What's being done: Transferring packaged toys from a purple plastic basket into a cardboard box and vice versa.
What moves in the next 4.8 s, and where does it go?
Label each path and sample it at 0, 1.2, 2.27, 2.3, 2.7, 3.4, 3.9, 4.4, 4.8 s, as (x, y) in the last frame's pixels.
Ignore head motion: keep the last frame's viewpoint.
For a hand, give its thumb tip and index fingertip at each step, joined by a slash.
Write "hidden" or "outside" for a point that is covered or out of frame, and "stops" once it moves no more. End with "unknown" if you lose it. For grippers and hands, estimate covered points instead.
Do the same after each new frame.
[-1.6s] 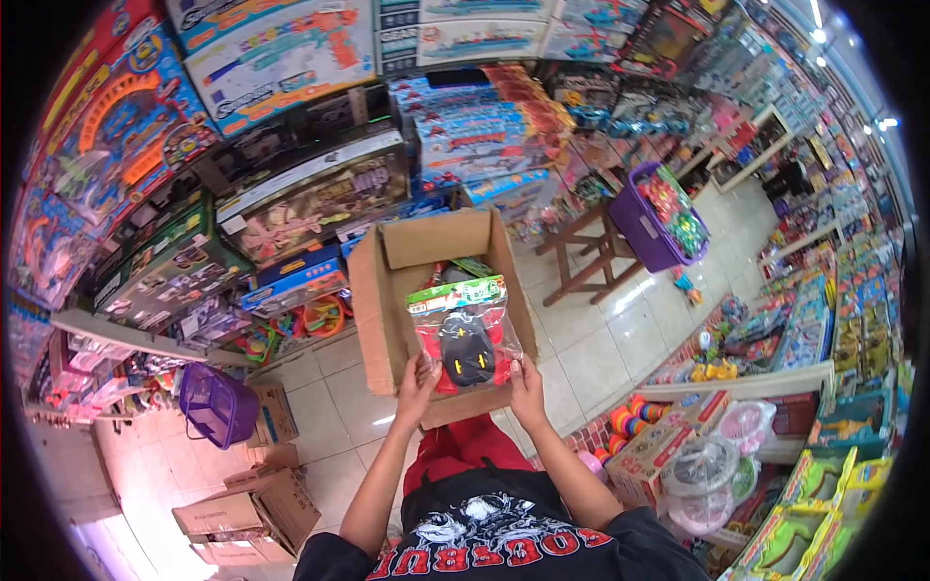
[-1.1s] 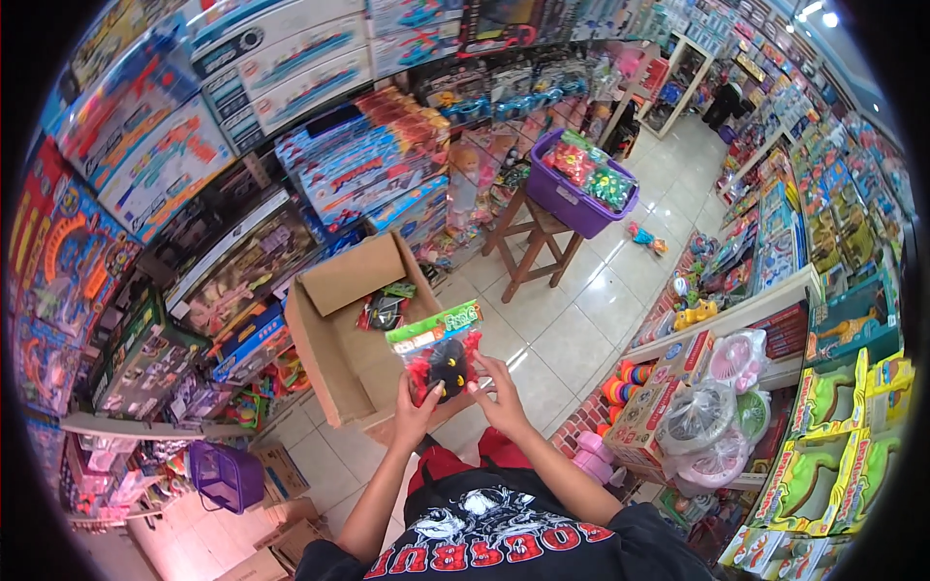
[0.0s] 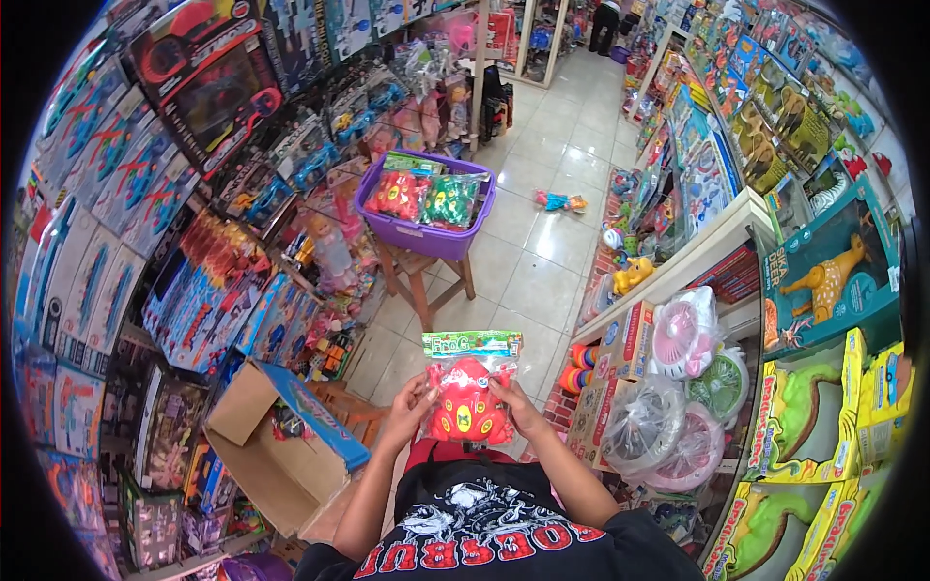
red and black toy packet with green header: (471, 389) (454, 141) (466, 164) stops
left hand: (434, 394)/(431, 375) (429, 182)/(430, 165) (454, 170)/(449, 173) (453, 170)/(449, 173) (396, 244)/(392, 240) (381, 372)/(381, 377) (405, 407)/(399, 413) (408, 461)/(403, 465) (407, 508)/(406, 514)
right hand: (494, 382)/(480, 374) (500, 176)/(502, 172) (494, 187)/(504, 191) (495, 189)/(505, 193) (508, 306)/(511, 313) (516, 374)/(518, 383) (530, 422)/(530, 427) (520, 476)/(520, 472) (504, 444)/(509, 449)

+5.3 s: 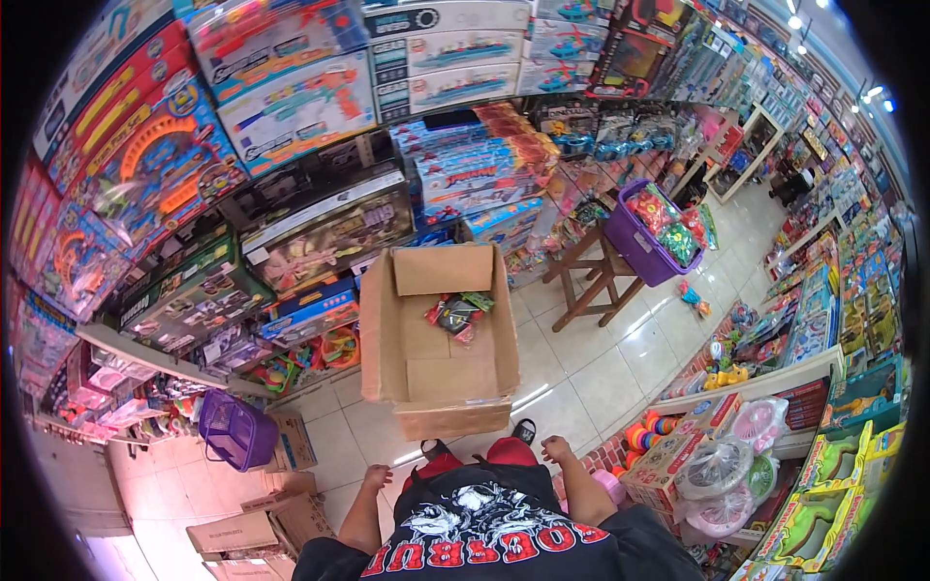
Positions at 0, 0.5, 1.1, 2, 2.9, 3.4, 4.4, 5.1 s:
red and black toy packet with green header: (458, 314) (458, 314) (452, 329) (437, 347) (519, 383) (614, 383) (649, 303) (666, 247)
left hand: (388, 464)/(391, 469) (351, 366)/(353, 360) (419, 335)/(414, 324) (423, 374)/(419, 368) (482, 388)/(473, 370) (599, 386)/(589, 355) (645, 297)/(632, 274) (658, 243)/(650, 221)
right hand: (540, 441)/(541, 443) (536, 346)/(535, 340) (468, 353)/(476, 342) (460, 375)/(471, 367) (552, 381)/(541, 381) (650, 370)/(653, 355) (668, 313)/(663, 322) (677, 263)/(687, 268)

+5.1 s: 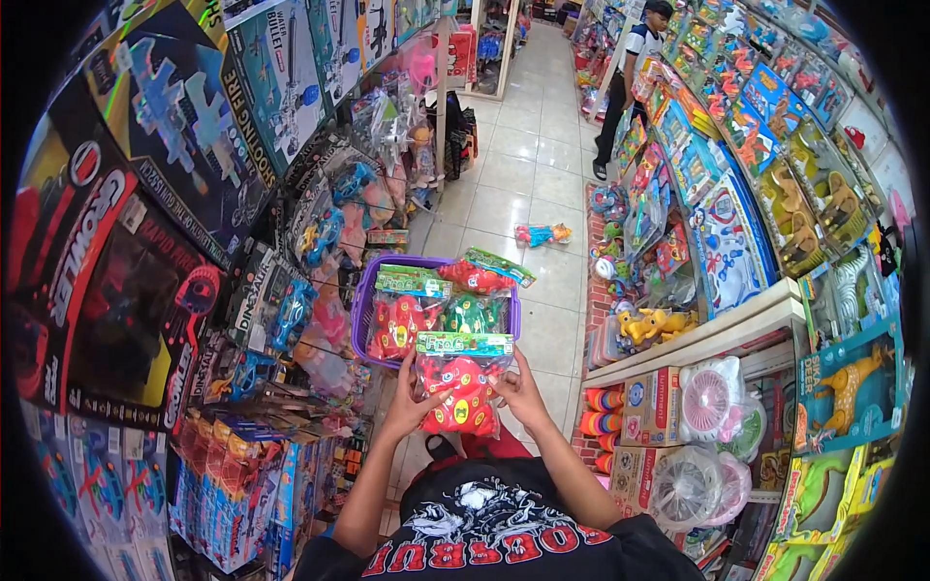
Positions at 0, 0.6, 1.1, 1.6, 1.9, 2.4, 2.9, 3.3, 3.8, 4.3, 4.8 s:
red and black toy packet with green header: (484, 273) (484, 273) (484, 273) (484, 273) (484, 273) (484, 273) (484, 273) (488, 273) (539, 246) (611, 217) (618, 187)
red and black toy packet with green header: (461, 385) (442, 314) (438, 316) (436, 321) (436, 321) (436, 321) (436, 321) (434, 320) (493, 284) (579, 236) (587, 195)
purple plastic basket of toy packets: (436, 314) (436, 314) (436, 314) (436, 314) (436, 314) (436, 314) (434, 319) (436, 320) (479, 299) (557, 253) (578, 214)
left hand: (447, 395)/(416, 352) (424, 324)/(406, 296) (423, 321)/(403, 296) (397, 409)/(387, 398) (420, 466)/(417, 465) (416, 484)/(414, 485) (360, 360)/(357, 354) (353, 344)/(352, 344) (397, 311)/(393, 314) (488, 252)/(481, 255) (520, 209)/(516, 213)
right hand: (492, 380)/(511, 349) (460, 320)/(487, 285) (456, 318)/(484, 280) (517, 370)/(526, 355) (525, 421)/(528, 418) (544, 445)/(548, 448) (504, 356)/(511, 345) (505, 353)/(516, 338) (539, 322)/(538, 315) (603, 293)/(605, 288) (616, 261)/(620, 253)

